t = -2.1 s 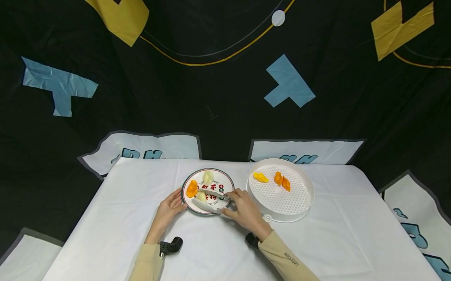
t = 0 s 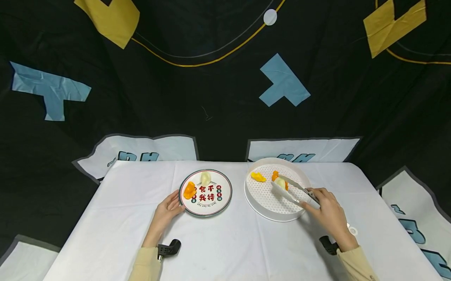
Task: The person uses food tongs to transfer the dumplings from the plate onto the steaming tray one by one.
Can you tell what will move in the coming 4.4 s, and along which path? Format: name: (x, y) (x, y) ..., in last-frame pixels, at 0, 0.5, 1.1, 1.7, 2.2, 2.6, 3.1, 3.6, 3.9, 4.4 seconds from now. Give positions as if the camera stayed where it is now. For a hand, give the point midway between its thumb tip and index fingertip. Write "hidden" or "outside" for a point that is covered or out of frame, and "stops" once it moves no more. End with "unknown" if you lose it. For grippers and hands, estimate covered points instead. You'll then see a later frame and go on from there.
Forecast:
metal tongs with white tips: (306, 198) (321, 203) (315, 198) (283, 191) (253, 189) (235, 190) (226, 193) (225, 193) (225, 193) (234, 189)
pale white dumpling: (280, 183) (298, 191) stops
right hand: (297, 195) (310, 198) (306, 194) (275, 189) (246, 187) (228, 189) (220, 189) (218, 189) (219, 189) (228, 188)

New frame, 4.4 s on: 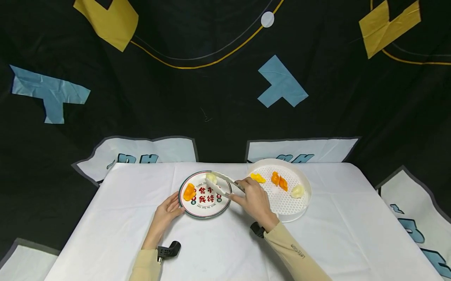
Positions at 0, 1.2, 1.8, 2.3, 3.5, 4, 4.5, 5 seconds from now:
metal tongs with white tips: (234, 190) (301, 205) (307, 208) (290, 202) (221, 198) (215, 202) stops
pale white dumpling: (211, 179) (276, 188) (279, 198) stops
right hand: (227, 189) (294, 203) (298, 204) (280, 198) (214, 196) (208, 198) stops

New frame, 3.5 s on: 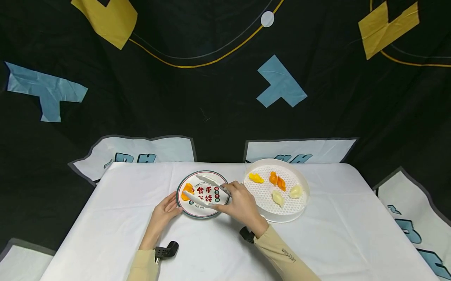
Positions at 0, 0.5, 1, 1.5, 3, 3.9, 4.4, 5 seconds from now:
metal tongs with white tips: (219, 197) (213, 202) (211, 204) (214, 204) (284, 202) (280, 204) (249, 211) (238, 219)
orange dumpling: (187, 191) (187, 191) (190, 192) (195, 193) (263, 185) (262, 195) stops
right hand: (212, 196) (206, 198) (205, 200) (207, 200) (274, 199) (269, 199) (243, 208) (233, 214)

